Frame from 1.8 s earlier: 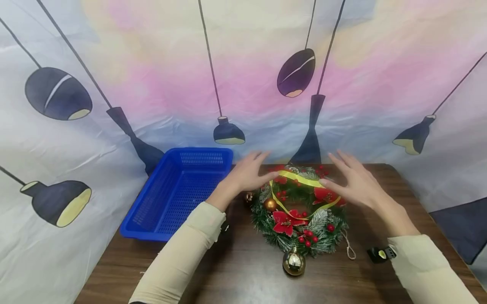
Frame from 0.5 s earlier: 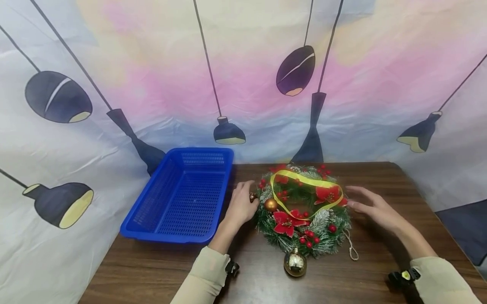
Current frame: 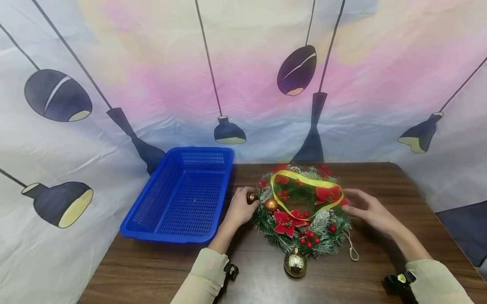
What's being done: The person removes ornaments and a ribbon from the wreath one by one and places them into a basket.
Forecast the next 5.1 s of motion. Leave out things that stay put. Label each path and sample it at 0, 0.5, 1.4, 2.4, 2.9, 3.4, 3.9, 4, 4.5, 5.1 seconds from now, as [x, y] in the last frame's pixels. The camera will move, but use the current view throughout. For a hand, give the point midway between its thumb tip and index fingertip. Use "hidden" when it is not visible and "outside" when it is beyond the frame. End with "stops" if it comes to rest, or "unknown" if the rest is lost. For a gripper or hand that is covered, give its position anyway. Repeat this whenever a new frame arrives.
small shiny copper ball ornament: [251, 197] [249, 197] [253, 187] [254, 169] [237, 167] [224, 168] [211, 175] [209, 177] [205, 184] [206, 186]
left hand: [251, 196] [250, 197] [252, 185] [252, 170] [234, 166] [219, 169] [205, 175] [203, 177] [200, 185] [201, 187]

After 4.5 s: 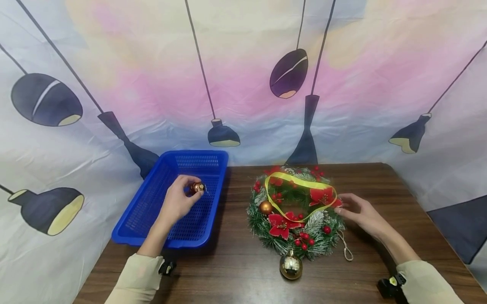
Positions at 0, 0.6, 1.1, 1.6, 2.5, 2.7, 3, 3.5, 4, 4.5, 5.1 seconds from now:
small shiny copper ball ornament: [197, 187] [198, 190] [204, 217] stops
small matte orange ball ornament: [266, 207] [266, 207] [266, 207] [266, 207] [266, 207] [265, 207] [268, 203] [276, 193] [284, 188] [281, 185] [270, 182]
left hand: [194, 188] [195, 190] [198, 186] [226, 185] [266, 206] [266, 207] [267, 204] [275, 194] [283, 187] [280, 185] [269, 182]

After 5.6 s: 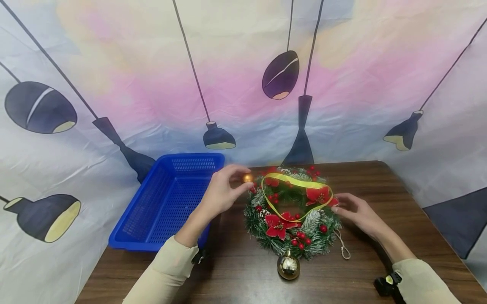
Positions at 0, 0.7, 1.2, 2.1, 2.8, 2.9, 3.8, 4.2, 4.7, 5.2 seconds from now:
small matte orange ball ornament: [248, 179] [235, 178] [217, 180] [198, 189] [199, 193] [198, 194] [188, 206] [180, 216] stops
left hand: [245, 179] [232, 179] [213, 179] [194, 189] [194, 194] [194, 194] [225, 195] [255, 219] [275, 250] [280, 264]

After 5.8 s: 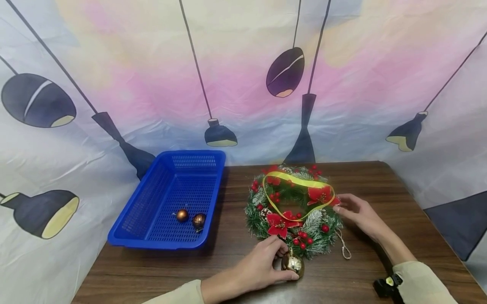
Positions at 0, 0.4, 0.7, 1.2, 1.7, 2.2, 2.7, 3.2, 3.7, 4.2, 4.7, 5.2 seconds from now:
large shiny gold ball ornament: [292, 267] [291, 267] [290, 267] [288, 264] [285, 255] [290, 249] [295, 246] [299, 244] [290, 225] [298, 220] [301, 222] [306, 226]
left hand: [288, 267] [288, 267] [286, 267] [285, 265] [283, 258] [289, 248] [296, 247] [297, 245] [292, 223] [299, 216] [302, 216] [309, 221]

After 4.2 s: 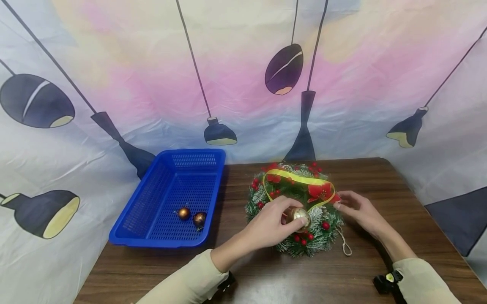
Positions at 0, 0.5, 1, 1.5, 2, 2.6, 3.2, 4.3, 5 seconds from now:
large shiny gold ball ornament: [298, 218] [301, 219] [307, 224] [309, 230] [310, 231] [302, 221] [305, 218] [298, 204] [245, 167]
left hand: [299, 214] [302, 214] [309, 218] [310, 225] [310, 231] [302, 220] [305, 217] [296, 203] [242, 167]

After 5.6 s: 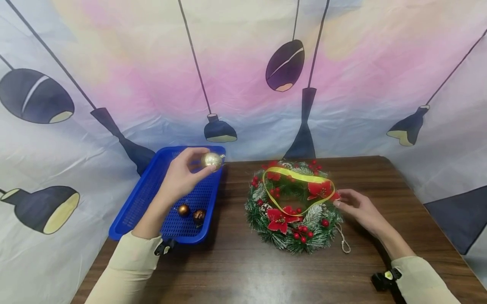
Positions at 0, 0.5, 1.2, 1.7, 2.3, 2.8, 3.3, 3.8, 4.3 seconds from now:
large shiny gold ball ornament: [212, 161] [202, 172] [203, 187] stops
left hand: [205, 159] [195, 170] [197, 185] [202, 181] [252, 190] [282, 201] [293, 215] [294, 217] [290, 205]

